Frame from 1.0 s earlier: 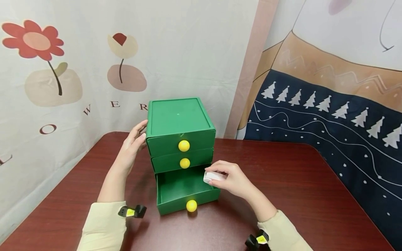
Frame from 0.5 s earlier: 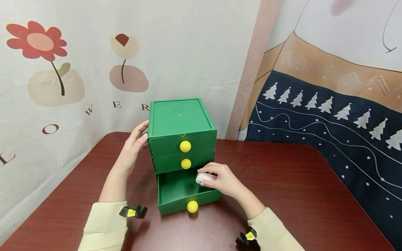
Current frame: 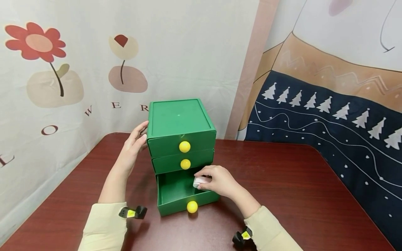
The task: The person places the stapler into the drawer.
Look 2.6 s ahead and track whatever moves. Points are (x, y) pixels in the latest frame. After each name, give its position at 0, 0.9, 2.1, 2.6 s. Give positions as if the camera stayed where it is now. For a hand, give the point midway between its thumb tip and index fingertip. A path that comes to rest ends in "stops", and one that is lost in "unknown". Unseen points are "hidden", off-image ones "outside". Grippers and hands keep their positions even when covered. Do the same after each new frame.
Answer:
right hand: (191, 182) (189, 202) (182, 201) unknown

